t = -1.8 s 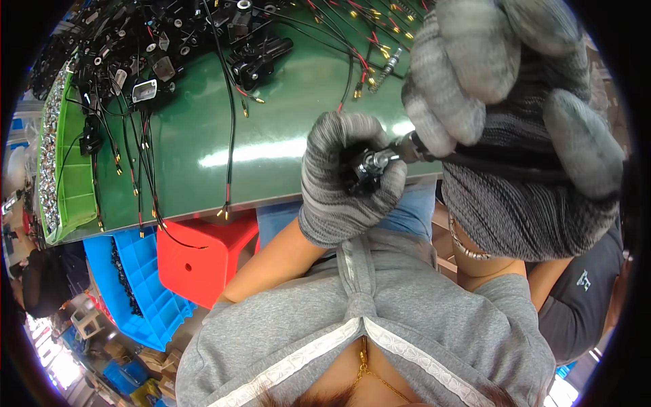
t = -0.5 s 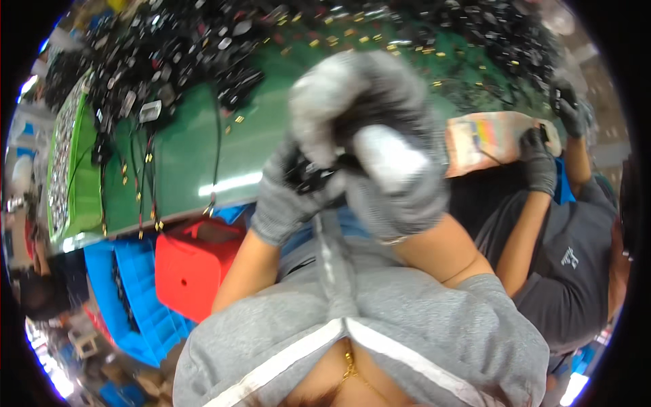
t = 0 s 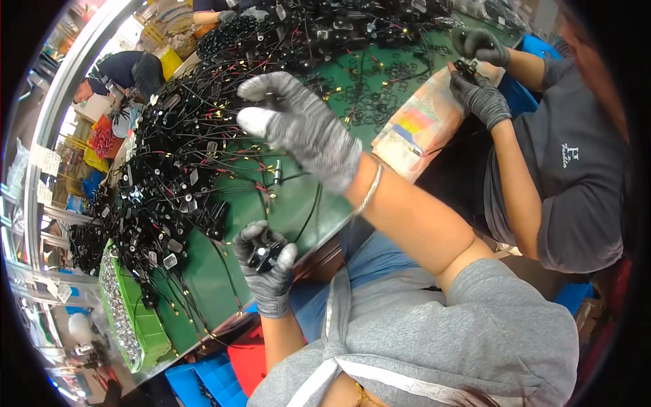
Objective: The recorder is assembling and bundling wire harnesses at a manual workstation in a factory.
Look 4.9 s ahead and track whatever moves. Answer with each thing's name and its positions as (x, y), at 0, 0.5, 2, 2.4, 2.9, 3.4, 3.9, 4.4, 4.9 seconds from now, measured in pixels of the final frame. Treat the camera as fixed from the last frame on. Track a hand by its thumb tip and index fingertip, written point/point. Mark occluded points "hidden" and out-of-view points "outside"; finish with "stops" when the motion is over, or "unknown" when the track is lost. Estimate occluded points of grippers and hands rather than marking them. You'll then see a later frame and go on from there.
black-handled circlip pliers: hidden hidden (297, 206) (306, 218) (282, 201) (280, 218) (271, 236) (262, 232) (295, 208)
black switch housing with cable: (264, 254) (269, 244) (273, 242) (277, 247) (274, 253) (280, 256) (281, 262) (280, 258) (283, 250)
left hand: (296, 250)/(257, 229) (298, 248)/(265, 223) (306, 239)/(265, 222) (307, 243)/(270, 224) (310, 249)/(260, 238) (319, 254)/(267, 243) (308, 249)/(278, 253) (305, 247)/(276, 253) (316, 251)/(288, 245)
right hand: (240, 129)/(243, 101) (306, 110)/(310, 104) (287, 235)/(279, 222) (296, 241)/(284, 231) (283, 150)/(264, 95) (283, 150)/(258, 117) (263, 214)/(258, 122) (260, 217)/(235, 114) (306, 182)/(297, 121)

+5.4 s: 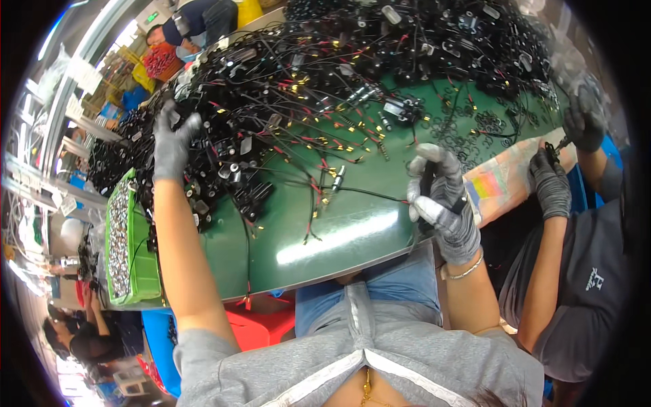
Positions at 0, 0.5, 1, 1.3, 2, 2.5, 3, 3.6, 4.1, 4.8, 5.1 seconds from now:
black-handled circlip pliers: (427, 201) hidden hidden hidden (385, 219) hidden hidden hidden (442, 157) (436, 151) (434, 151)
black switch housing with cable: (402, 109) (396, 99) (319, 242) (287, 255) (322, 249) (315, 264) (325, 255) (325, 254) (302, 250) (311, 270) (311, 269)
metal shaft with spring: (338, 180) (338, 180) (338, 180) (338, 180) (355, 221) hidden hidden hidden hidden hidden hidden
left hand: (193, 116)/(174, 105) (267, 261)/(259, 251) (265, 220)/(320, 210) (258, 262)/(283, 226) (345, 261)/(313, 221) (329, 279)/(299, 237) (346, 259)/(319, 230) (342, 266)/(323, 228) (310, 267)/(294, 228) (301, 279)/(329, 274) (308, 276)/(325, 274)
right hand: (423, 203)/(429, 145) (397, 102)/(400, 88) (315, 240)/(285, 230) (362, 161)/(350, 155) (381, 199)/(354, 178) (306, 255)/(297, 227) (318, 242)/(316, 224) (326, 256)/(316, 237) (423, 139)/(444, 81) (430, 122)/(455, 85) (429, 121)/(455, 84)

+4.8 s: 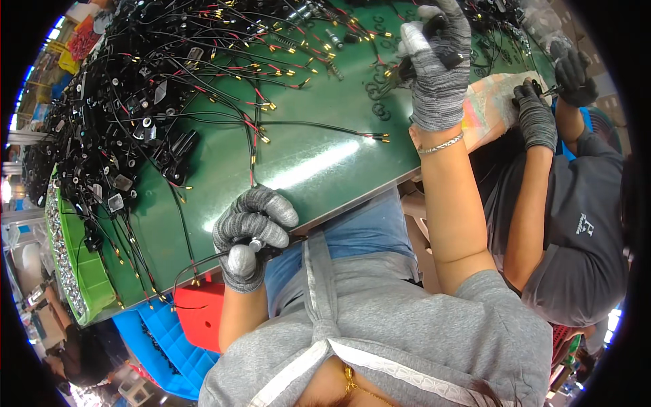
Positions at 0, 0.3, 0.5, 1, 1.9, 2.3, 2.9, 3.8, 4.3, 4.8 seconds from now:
black-handled circlip pliers: (409, 67) (405, 67) (403, 65) (405, 57) (351, 162) (353, 164) (337, 174) (235, 256) (230, 249) (225, 241)
black switch housing with cable: (259, 240) (259, 238) (261, 240) (263, 230) (264, 238) (264, 235) (265, 236) (265, 239) (267, 228) (268, 220)
small black retaining ring: hidden hidden hidden hidden (324, 179) (326, 183) (303, 199) hidden hidden hidden
left hand: (247, 260)/(283, 241) (255, 254)/(279, 241) (263, 241)/(278, 235) (278, 228)/(278, 209) (265, 222)/(266, 204) (270, 218)/(268, 204) (267, 215)/(266, 187) (249, 278)/(252, 173) (314, 262)/(283, 178) (308, 230)/(281, 179)
right hand: (402, 32)/outside (400, 31)/outside (390, 32)/outside (395, 29)/outside (367, 153)/(340, 31) (387, 146)/(334, 78) (423, 66)/(332, 53) (286, 154)/(193, 164) (287, 147)/(169, 171) (193, 208)/(151, 178)

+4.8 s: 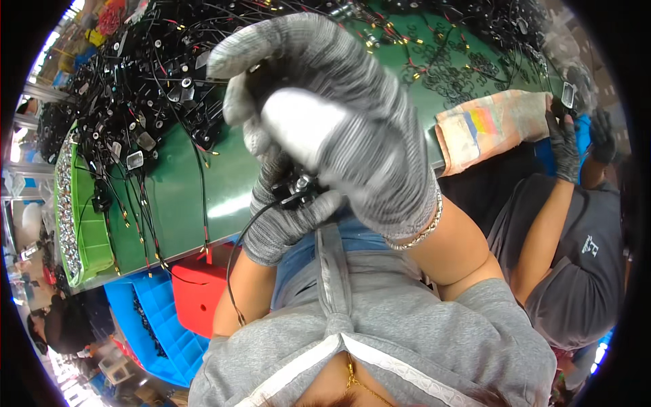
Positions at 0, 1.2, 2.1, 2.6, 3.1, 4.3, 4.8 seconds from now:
black switch housing with cable: (295, 189) (309, 198) (316, 193) (324, 196) (324, 198) (310, 203) (320, 207)
left hand: (333, 203)/(312, 153) (348, 220)/(315, 165) (349, 215)/(310, 173) (352, 212)/(318, 174) (353, 215)/(321, 182) (352, 235)/(303, 183) (362, 223)/(322, 188)
right hand: (262, 116)/(233, 79) (334, 192)/(321, 172) (343, 170)/(340, 162) (343, 175)/(338, 165) (348, 173)/(346, 166) (342, 181)/(333, 157) (331, 174)/(321, 141)

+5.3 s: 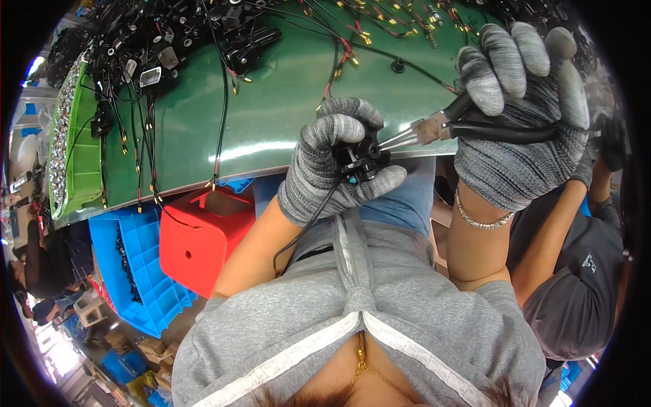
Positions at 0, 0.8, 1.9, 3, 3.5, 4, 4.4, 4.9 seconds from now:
black-handled circlip pliers: (448, 125) (427, 130) (505, 129) hidden (501, 40) hidden hidden hidden
black switch housing with cable: (360, 159) (357, 169) outside hidden hidden hidden hidden hidden
black switch housing with cable: hidden hidden hidden hidden (488, 1) (305, 94) (277, 109) (301, 125)
left hand: (397, 184)/(365, 138) (390, 175)/(378, 146) unknown
right hand: (577, 85)/(564, 40) (537, 137)/outside (563, 112)/(558, 73) outside outside (389, 67)/(364, 46) outside outside

